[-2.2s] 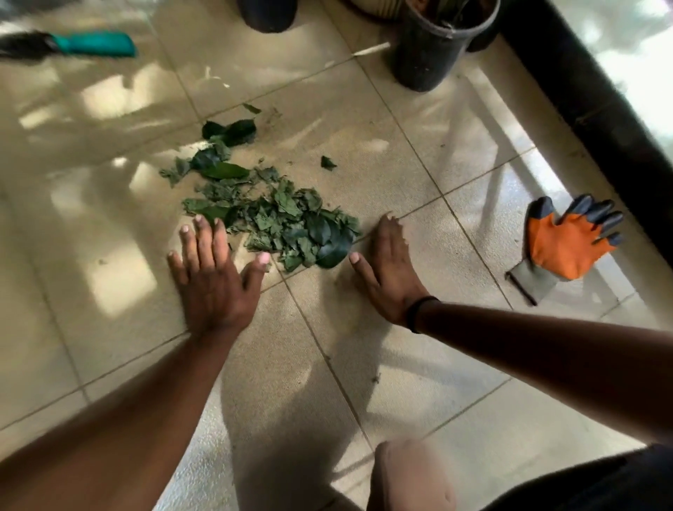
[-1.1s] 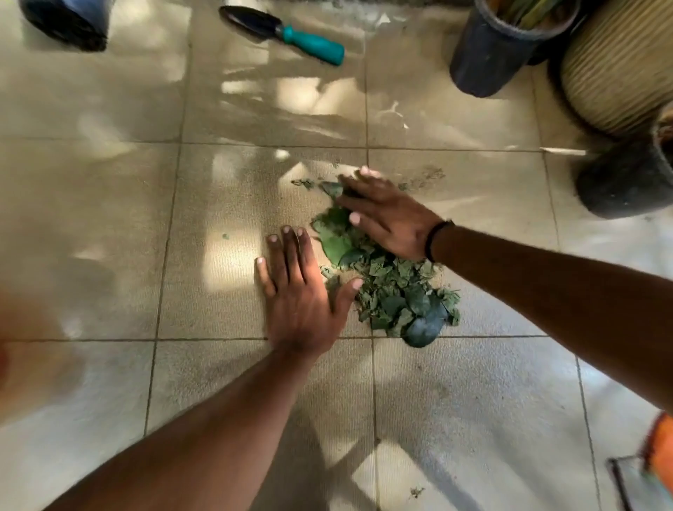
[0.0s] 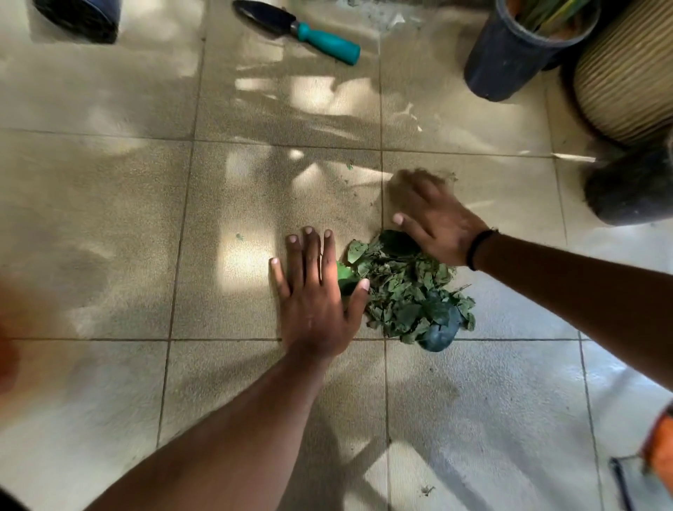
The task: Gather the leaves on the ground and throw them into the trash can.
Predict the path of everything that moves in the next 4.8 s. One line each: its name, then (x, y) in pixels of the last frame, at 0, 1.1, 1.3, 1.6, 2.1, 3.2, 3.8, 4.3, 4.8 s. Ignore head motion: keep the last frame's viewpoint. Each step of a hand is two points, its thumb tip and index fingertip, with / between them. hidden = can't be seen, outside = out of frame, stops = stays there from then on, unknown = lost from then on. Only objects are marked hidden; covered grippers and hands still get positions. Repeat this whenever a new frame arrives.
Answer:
pile of green leaves: (405, 290) (403, 283) (408, 290) (433, 270) (418, 278) (458, 263) (442, 268) (459, 272) (442, 265)
left hand: (359, 279)/(320, 235) (395, 253)/(374, 215) (421, 253)/(400, 213) (449, 272)/(424, 232) (427, 288)/(407, 258) (430, 232)/(453, 229) (436, 240)/(454, 238) (492, 270)/(500, 262) (467, 250)/(455, 267)
right hand: (397, 215)/(398, 182) (384, 343)/(426, 240) (378, 340)/(428, 240) (395, 294)/(430, 237) (416, 277)/(416, 270) (434, 259)/(431, 261) (425, 281)/(420, 269) (497, 247)/(463, 261) (524, 237)/(412, 245)

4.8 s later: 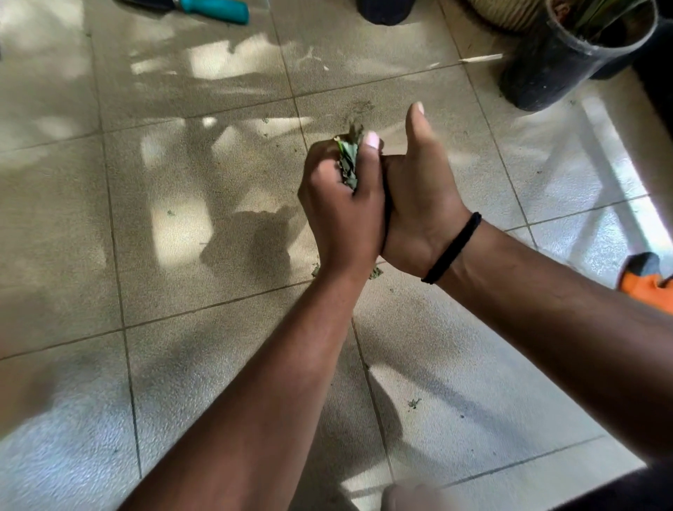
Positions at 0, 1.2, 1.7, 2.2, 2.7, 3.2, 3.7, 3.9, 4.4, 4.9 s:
pile of green leaves: (347, 163) (239, 192) stops
small clump of leaf scraps: hidden (356, 187) (347, 194) (375, 210) (361, 216) (356, 194) (413, 113) (451, 149) (476, 175) (456, 166)
left hand: (361, 138)/(362, 165) (257, 177)/(250, 188) (261, 175)/(253, 188) (258, 183)/(253, 193) (263, 176)/(256, 192) (262, 175)/(258, 192) (260, 180)/(249, 198) (261, 181)/(251, 199) (259, 178)/(249, 189) (259, 176)/(246, 190)
right hand: (410, 108)/(318, 158) (328, 248)/(325, 199) (339, 180)/(334, 154) (376, 220)/(411, 161) (338, 235)/(362, 179) (344, 181)/(360, 179) (395, 110)/(405, 130) (437, 110)/(454, 128) (441, 138)/(446, 151) (440, 139)/(450, 153)

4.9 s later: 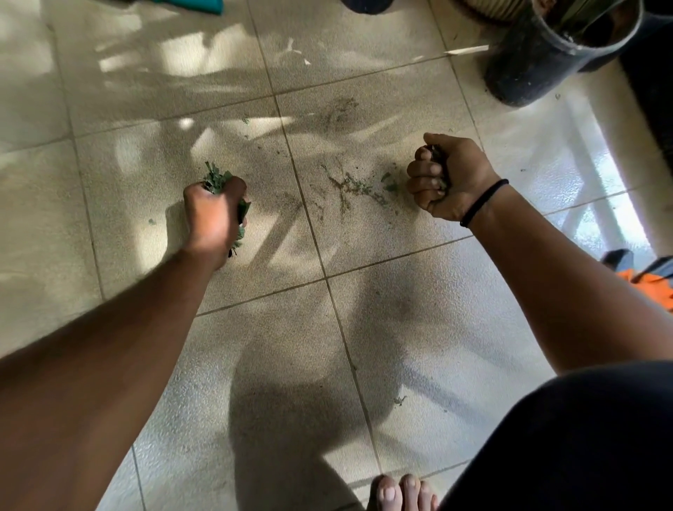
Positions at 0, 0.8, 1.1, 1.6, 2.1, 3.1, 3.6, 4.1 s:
pile of green leaves: (223, 192) (223, 190) (226, 192) (190, 176) hidden hidden hidden hidden
left hand: (241, 181)/(229, 193) (241, 183)/(234, 196) (231, 191)/(230, 202) (192, 130)/(180, 140) unknown
right hand: (424, 141)/(433, 157) (317, 179)/(357, 187) (361, 162)/(365, 168) (453, 132)/(484, 122) unknown

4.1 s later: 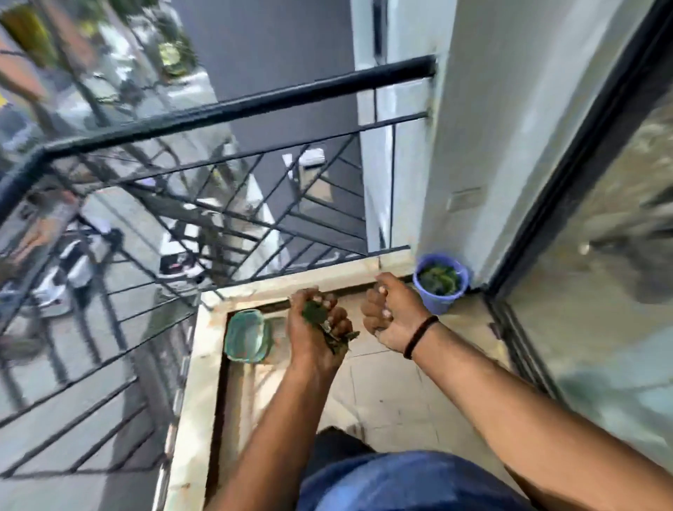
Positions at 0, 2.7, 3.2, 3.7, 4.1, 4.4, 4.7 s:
pile of green leaves: (323, 321) (444, 279) stops
left hand: (318, 292)/(315, 304) (402, 298)/(400, 301) unknown
right hand: (372, 286)/(386, 293) (454, 277)/(446, 280) (452, 274)/(448, 274) (456, 303)/(451, 303) (433, 332)/(436, 333) (428, 335)/(430, 336) (430, 335)/(429, 336)

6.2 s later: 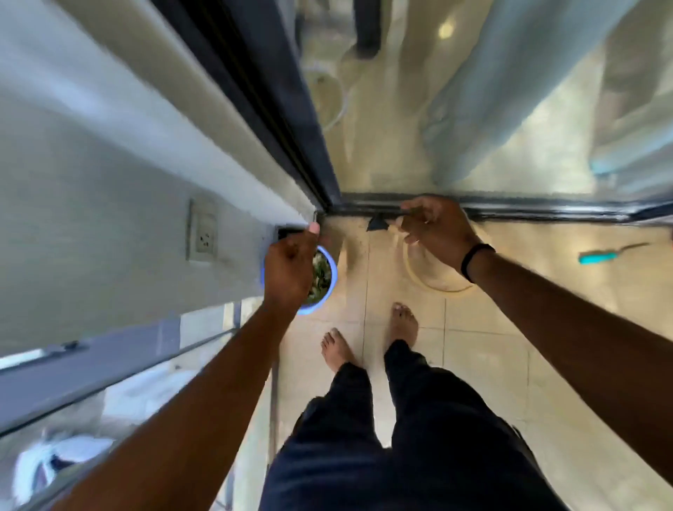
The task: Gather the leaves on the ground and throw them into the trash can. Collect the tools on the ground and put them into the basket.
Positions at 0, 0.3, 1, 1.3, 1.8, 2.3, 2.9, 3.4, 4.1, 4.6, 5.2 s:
left hand: (316, 227)/(320, 250) (400, 166)/(408, 157) outside outside outside outside unknown
right hand: (401, 225)/(401, 214) (614, 179)/(622, 157) outside outside outside unknown

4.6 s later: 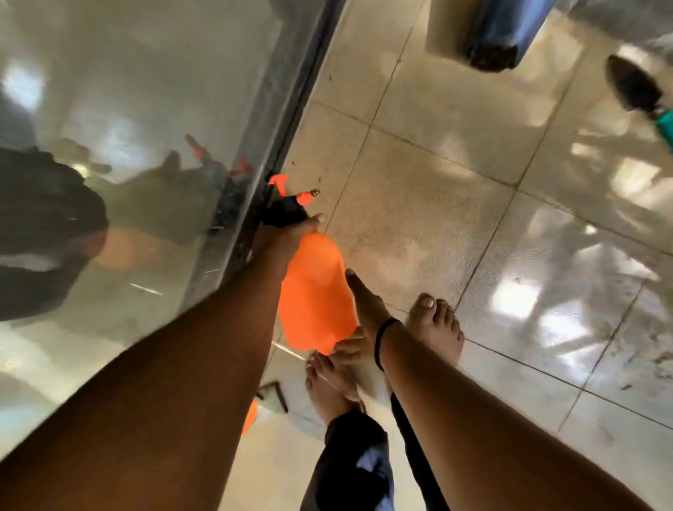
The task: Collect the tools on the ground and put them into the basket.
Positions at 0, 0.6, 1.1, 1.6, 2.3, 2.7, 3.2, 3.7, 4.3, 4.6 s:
orange pump spray bottle: (313, 284) hidden hidden hidden hidden hidden hidden outside outside outside

